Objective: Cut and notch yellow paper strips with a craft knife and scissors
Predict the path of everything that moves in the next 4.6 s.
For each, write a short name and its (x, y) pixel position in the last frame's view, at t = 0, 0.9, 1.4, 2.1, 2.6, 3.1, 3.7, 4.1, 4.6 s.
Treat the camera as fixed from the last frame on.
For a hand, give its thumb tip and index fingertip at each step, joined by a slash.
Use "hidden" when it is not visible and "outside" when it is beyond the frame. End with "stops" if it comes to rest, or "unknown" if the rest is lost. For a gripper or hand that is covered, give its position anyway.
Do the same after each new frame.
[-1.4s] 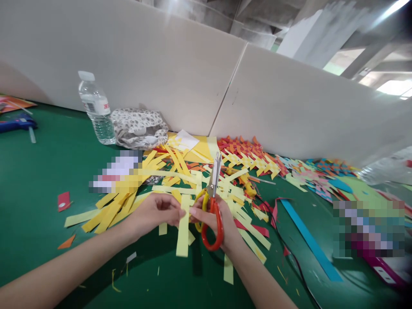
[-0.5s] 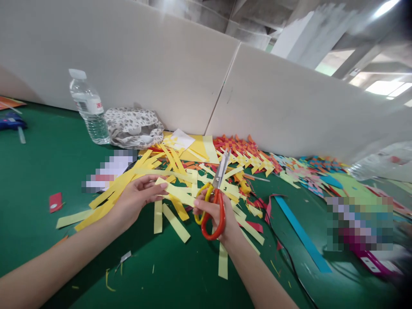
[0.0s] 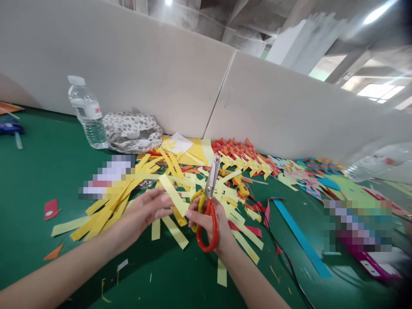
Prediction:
scissors with red and yellow handles: (208, 200) (187, 212) (187, 213) (188, 213) (188, 211) (188, 213) stops
pale yellow paper strip: (174, 196) (153, 180) (153, 181) (152, 181) (156, 182) (153, 183) (152, 185) stops
left hand: (171, 196)/(171, 189) (170, 194)/(168, 195) (168, 196)/(167, 197) (167, 197)/(167, 196) (169, 197)/(169, 197) (170, 200)/(168, 198) (170, 203)/(170, 200) (171, 204)/(172, 204) (170, 206)/(171, 204)
right hand: (184, 214)/(197, 203) (176, 223)/(191, 205) (176, 224)/(191, 207) (177, 223)/(195, 213) (179, 219)/(196, 213) (178, 223)/(191, 206) (176, 225)/(195, 215) (176, 228)/(192, 212) (175, 231)/(189, 212)

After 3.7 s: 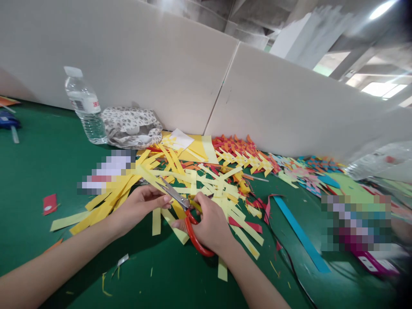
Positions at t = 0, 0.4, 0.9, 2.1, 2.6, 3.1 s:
right hand: (177, 220)/(196, 210) (177, 223)/(193, 207) (176, 226)/(190, 207) stops

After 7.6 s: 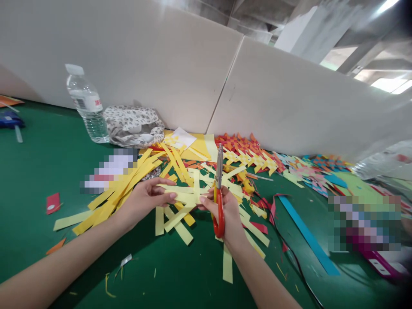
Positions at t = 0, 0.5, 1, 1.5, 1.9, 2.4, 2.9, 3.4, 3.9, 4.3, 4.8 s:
scissors with red and yellow handles: (218, 191) (216, 191) (212, 194) (214, 192) (214, 193) (212, 194) (205, 202) (207, 200) (208, 200) (207, 201) (196, 205)
pale yellow paper strip: (183, 197) (184, 199) (182, 198) (183, 195) (182, 194) (181, 193) (176, 198) (174, 192) (174, 189) (177, 191) (156, 173)
left hand: (177, 194)/(175, 186) (176, 193)/(173, 185) (171, 186)/(170, 178) (170, 184)/(167, 174) (168, 182)/(166, 173) (167, 178)/(164, 170) (183, 208)/(175, 206) (181, 199)/(174, 197) (182, 201)/(173, 199) (185, 210)/(182, 204) (174, 190)/(172, 191)
right hand: (197, 199)/(210, 192) (195, 203)/(211, 192) (192, 205)/(206, 195) (194, 202)/(207, 193) (194, 205)/(206, 194) (192, 205)/(206, 194) (184, 217)/(198, 202) (185, 217)/(200, 202) (185, 212)/(199, 201) (184, 212)/(199, 201) (187, 214)/(199, 197)

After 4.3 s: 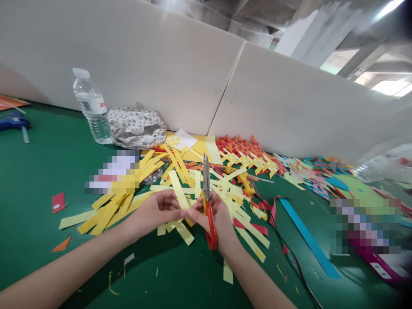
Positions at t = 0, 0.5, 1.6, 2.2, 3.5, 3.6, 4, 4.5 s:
scissors with red and yellow handles: (208, 202) (197, 206) (194, 208) stops
pale yellow paper strip: (179, 192) (159, 174) (150, 180) (148, 197) (148, 185) (148, 184) (148, 180) (156, 176)
left hand: (187, 211)/(184, 205) (176, 190)/(174, 191) (175, 190)/(172, 189) (172, 190)/(168, 190) (175, 192)/(171, 190) (175, 192)/(171, 190) (176, 192)/(174, 192) (174, 191)/(171, 189)
right hand: (186, 213)/(200, 202) (189, 214)/(201, 197) (185, 219)/(196, 200) (185, 221)/(196, 200) (186, 219)/(196, 201) (186, 220)/(196, 202) (184, 219)/(196, 206) (183, 219)/(198, 211)

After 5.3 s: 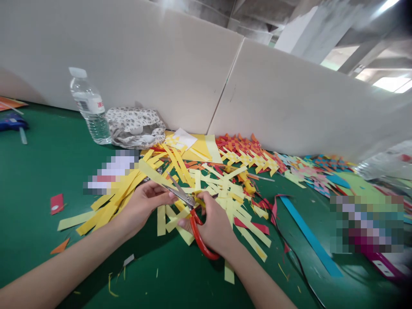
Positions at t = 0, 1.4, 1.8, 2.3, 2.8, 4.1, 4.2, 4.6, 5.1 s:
scissors with red and yellow handles: (194, 209) (196, 209) (206, 201) (203, 207) (202, 205) (195, 208) stops
pale yellow paper strip: (156, 177) (160, 173) (174, 185) (182, 188) (170, 179) (161, 171) (161, 171) (161, 173) (164, 175)
left hand: (176, 194)/(173, 191) (176, 194)/(173, 191) (185, 206)/(177, 206) (187, 206)/(182, 208) (179, 195)/(174, 197) (174, 188)/(169, 190) (174, 188)/(170, 190) (174, 189)/(171, 191) (177, 192)/(172, 194)
right hand: (184, 221)/(196, 201) (185, 218)/(199, 205) (188, 211)/(200, 204) (187, 219)/(198, 204) (190, 214)/(201, 201) (183, 218)/(199, 210) (182, 218)/(199, 210) (183, 218)/(200, 211) (184, 217)/(199, 207)

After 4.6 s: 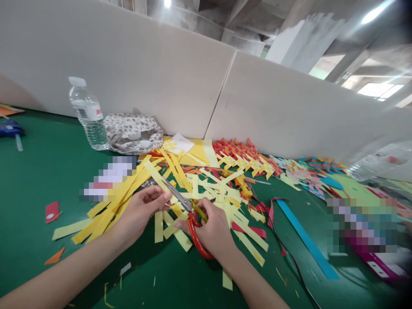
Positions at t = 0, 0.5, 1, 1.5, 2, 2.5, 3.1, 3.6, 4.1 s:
scissors with red and yellow handles: (192, 212) (192, 212) (192, 212) (191, 212) (192, 213) (201, 209) (195, 210) (189, 214) (188, 214)
pale yellow paper strip: (158, 179) (161, 181) (161, 182) (163, 183) (162, 185) (177, 195) (165, 188) stops
left hand: (171, 194)/(168, 196) (174, 198)/(169, 200) (174, 199)/(169, 201) (177, 201)/(173, 202) (177, 202)/(172, 204) (184, 212)/(177, 213) (173, 194)/(168, 197) stops
right hand: (180, 223)/(197, 216) (181, 223)/(196, 211) (182, 222)/(199, 214) (182, 222)/(197, 214) (182, 222)/(198, 215) (182, 223)/(195, 210) (185, 223)/(198, 202) (179, 232)/(193, 208) (180, 231)/(194, 207)

